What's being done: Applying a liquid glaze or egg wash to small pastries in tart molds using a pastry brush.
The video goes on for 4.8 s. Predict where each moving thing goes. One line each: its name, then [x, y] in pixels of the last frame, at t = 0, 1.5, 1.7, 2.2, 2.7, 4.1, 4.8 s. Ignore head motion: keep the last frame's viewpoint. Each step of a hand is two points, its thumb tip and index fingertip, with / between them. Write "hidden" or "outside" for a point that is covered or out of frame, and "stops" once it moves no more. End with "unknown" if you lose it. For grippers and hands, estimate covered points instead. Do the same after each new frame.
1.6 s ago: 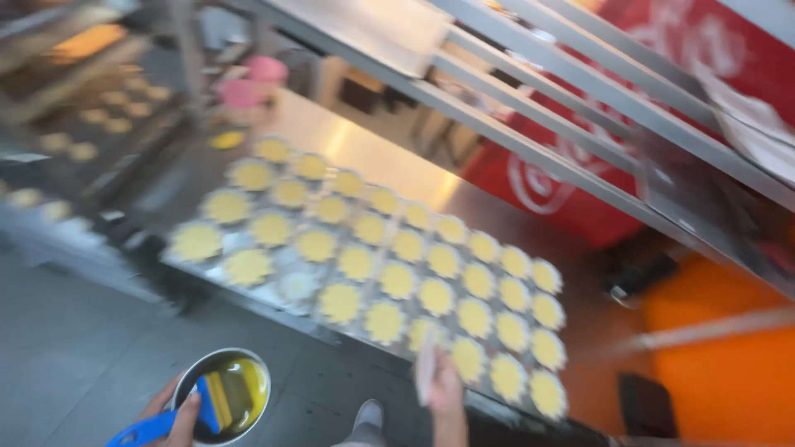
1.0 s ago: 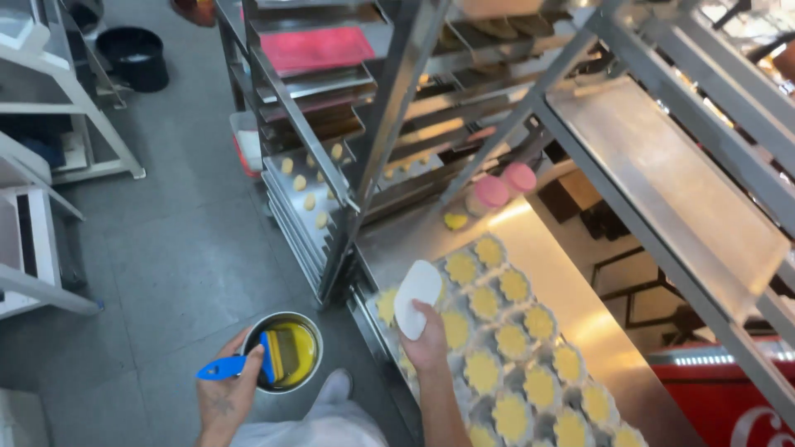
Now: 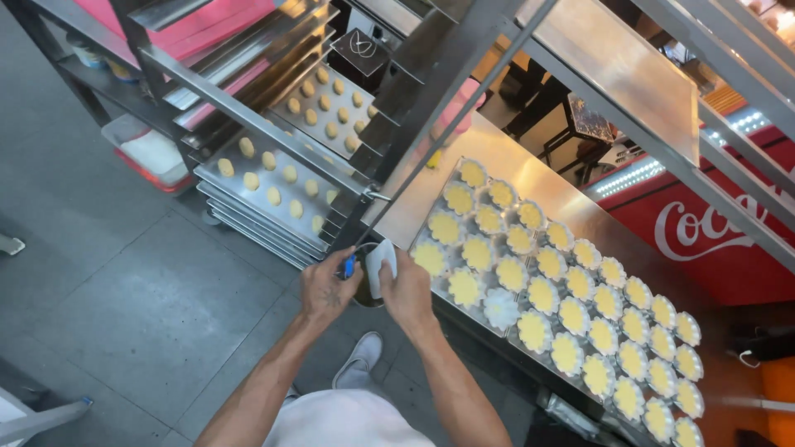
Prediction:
small metal cup of oil: [365, 278] [413, 250] [398, 255] [347, 288] [360, 280] [406, 253] [417, 241]
blue pastry brush: [349, 267] [387, 247] [369, 254] [317, 294] [332, 284] [383, 258] [394, 244]
white plastic dough scraper: [381, 266] [448, 259] [471, 255] [440, 261] [439, 255] [473, 192] [506, 160]
left hand: [354, 264]/[354, 249] [400, 241]/[394, 229] [381, 249]/[375, 234] [328, 282]/[316, 271] [344, 276]/[332, 265] [391, 246]/[380, 238] [402, 234]/[391, 226]
right hand: [383, 263]/[388, 256] [456, 273]/[453, 275] [483, 261]/[482, 261] [443, 264]/[451, 259] [453, 255]/[447, 252] [478, 195]/[477, 199] [509, 161]/[513, 163]

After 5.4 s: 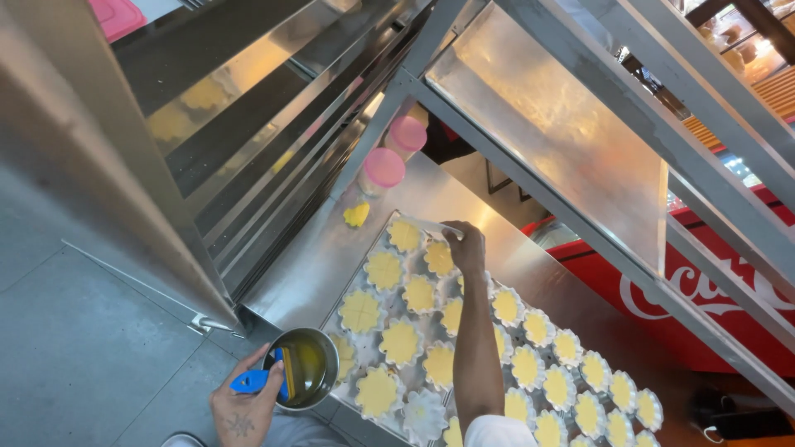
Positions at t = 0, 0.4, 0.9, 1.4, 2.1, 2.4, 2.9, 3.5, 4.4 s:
small metal cup of oil: [302, 368] [291, 386] [326, 404] [372, 375] [369, 314] [334, 355] [336, 371] [333, 389] [306, 436]
blue pastry brush: [266, 379] [252, 390] [313, 380] [342, 350] [334, 317] [297, 364] [298, 382] [296, 396] [266, 441]
white plastic dough scraper: [432, 227] [430, 245] [345, 397] [421, 399] [488, 271] [459, 259] [456, 258] [433, 294] [429, 353]
left hand: [279, 363]/[266, 346] [267, 380]/[257, 360] [316, 391]/[320, 368] [353, 363]/[354, 341] [352, 311]/[341, 291] [313, 351]/[299, 334] [315, 368]/[302, 350] [311, 382]/[302, 360] [281, 429]/[274, 401]
right hand: [449, 230]/[442, 225] [442, 254]/[449, 250] [333, 404]/[350, 384] [432, 429]/[436, 420] [490, 277]/[499, 278] [465, 261]/[461, 265] [470, 258]/[464, 254] [438, 299]/[437, 301] [433, 365]/[444, 350]

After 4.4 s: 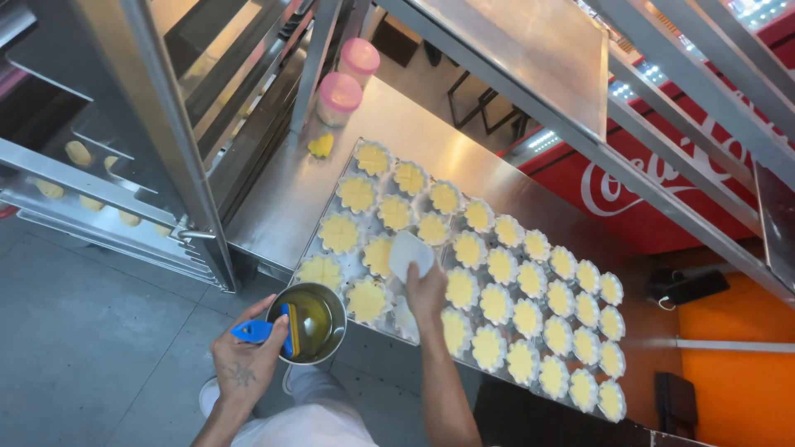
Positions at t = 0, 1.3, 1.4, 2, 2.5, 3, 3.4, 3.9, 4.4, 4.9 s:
small metal cup of oil: [307, 323] [256, 392] [255, 395] [283, 374] [326, 352] [396, 280] [365, 275] [347, 288] [351, 282] [363, 271]
blue pastry brush: [271, 330] [214, 398] [215, 399] [246, 369] [298, 334] [365, 272] [334, 277] [314, 292] [318, 288] [330, 276]
white plastic dough scraper: [411, 256] [387, 312] [387, 308] [360, 370] [367, 360] [440, 291] [463, 275] [451, 272] [462, 235] [465, 229]
left hand: [283, 318]/[272, 299] [228, 387]/[224, 361] [228, 389]/[222, 363] [262, 371]/[259, 347] [309, 340]/[307, 316] [379, 274]/[376, 257] [345, 274]/[340, 254] [329, 286]/[318, 267] [331, 278]/[320, 262] [343, 264]/[333, 251]
right hand: [416, 264]/[425, 252] [393, 323]/[404, 311] [401, 318]/[402, 310] [372, 376]/[375, 370] [377, 371]/[387, 352] [447, 309]/[445, 306] [463, 285]/[475, 279] [459, 279]/[455, 269] [468, 240]/[475, 233] [472, 230]/[467, 225]

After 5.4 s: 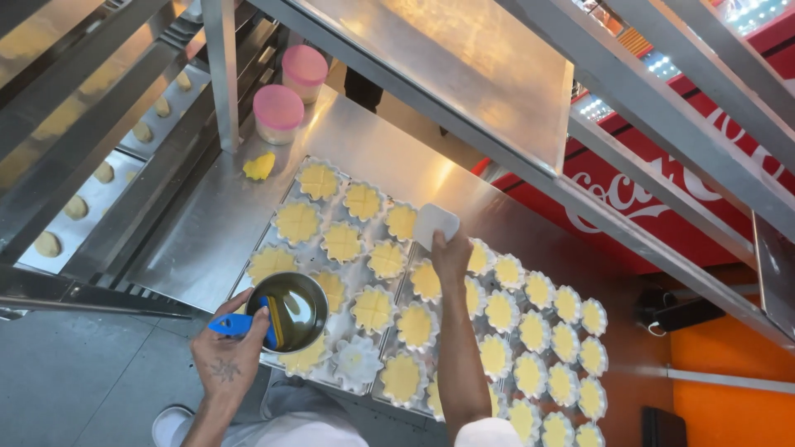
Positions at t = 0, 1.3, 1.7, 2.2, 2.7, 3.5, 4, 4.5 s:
small metal cup of oil: [287, 312] [344, 348] [405, 350] [431, 276] [377, 313] [371, 345] [366, 362] [351, 401]
blue pastry brush: [248, 324] [317, 341] [373, 340] [402, 275] [346, 325] [338, 357] [334, 374] [311, 413]
white plastic dough scraper: [435, 227] [385, 349] [452, 359] [487, 277] [458, 240] [477, 276] [465, 283] [460, 339]
left hand: [264, 309]/[252, 292] [332, 344]/[328, 320] [390, 345]/[386, 322] [416, 274]/[410, 255] [357, 313]/[343, 299] [351, 343]/[338, 327] [345, 360]/[333, 341] [327, 400]/[316, 377]
right hand: [441, 232]/[448, 223] [391, 358]/[400, 333] [466, 376]/[464, 354] [495, 288]/[492, 281] [465, 244]/[467, 239] [487, 282]/[491, 268] [475, 286]/[470, 281] [467, 346]/[480, 328]

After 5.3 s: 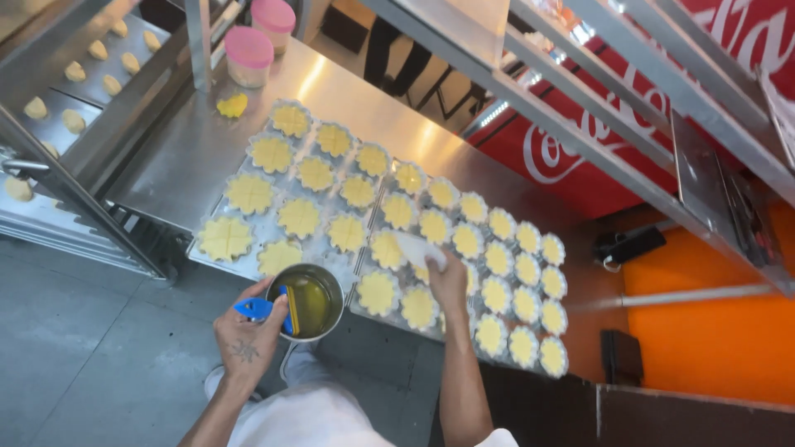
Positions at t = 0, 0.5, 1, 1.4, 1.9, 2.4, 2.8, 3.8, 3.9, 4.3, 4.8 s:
small metal cup of oil: [306, 302] [305, 332] [328, 327] [396, 332] [408, 326] [397, 316] [368, 314] [353, 294] [358, 290] [363, 277] [372, 259]
blue pastry brush: [270, 310] [267, 334] [294, 331] [371, 329] [378, 322] [364, 310] [338, 316] [323, 301] [328, 297] [336, 285] [345, 267]
white plastic dough scraper: [417, 251] [403, 301] [408, 287] [421, 325] [454, 329] [440, 322] [458, 316] [463, 266] [446, 264] [453, 259] [465, 224]
left hand: [281, 298]/[268, 278] [280, 323]/[273, 300] [305, 322]/[296, 301] [382, 330]/[376, 309] [392, 322]/[386, 302] [378, 312]/[374, 293] [350, 312]/[344, 291] [337, 296]/[327, 279] [341, 292]/[331, 275] [346, 279]/[334, 262] [355, 259]/[345, 242]
right hand: [431, 259]/[437, 248] [413, 306]/[418, 294] [422, 293]/[423, 280] [428, 325]/[426, 303] [470, 334]/[465, 320] [450, 335]/[448, 329] [458, 325]/[474, 319] [464, 274]/[475, 266] [448, 268]/[458, 257] [461, 267]/[462, 257] [467, 229]/[478, 223]

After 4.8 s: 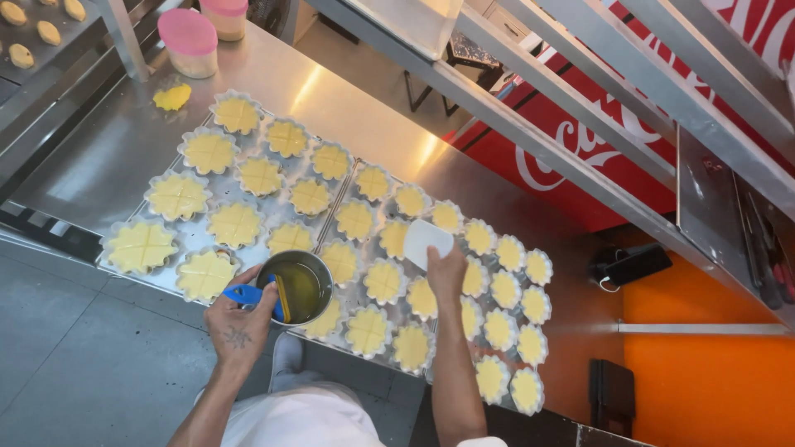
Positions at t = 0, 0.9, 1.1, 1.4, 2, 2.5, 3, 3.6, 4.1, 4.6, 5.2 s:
small metal cup of oil: [294, 288] [300, 276] [295, 275] [299, 273] [304, 280] [326, 357] [390, 323] [419, 245] [386, 284] [373, 297] [373, 316]
blue pastry brush: [258, 297] [267, 284] [260, 285] [265, 285] [270, 289] [297, 347] [357, 315] [390, 249] [356, 296] [340, 309] [339, 324]
white plastic dough scraper: [427, 243] [448, 208] [443, 199] [442, 199] [437, 215] [340, 348] [444, 326] [506, 217] [471, 212] [469, 215] [473, 258]
left hand: [273, 287]/[261, 267] [278, 272]/[263, 258] [271, 273]/[256, 260] [275, 273]/[260, 260] [280, 278]/[271, 260] [312, 347]/[311, 321] [372, 317]/[370, 294] [406, 242]/[393, 224] [368, 282]/[353, 270] [354, 294]/[341, 283] [354, 312]/[341, 296]
right hand: [427, 249]/[443, 242] [457, 210]/[461, 199] [452, 202]/[454, 192] [451, 202]/[455, 193] [451, 221]/[455, 211] [348, 353]/[347, 349] [453, 343]/[457, 333] [509, 223]/[517, 219] [480, 216]/[485, 209] [481, 218]/[484, 213] [480, 263]/[486, 257]

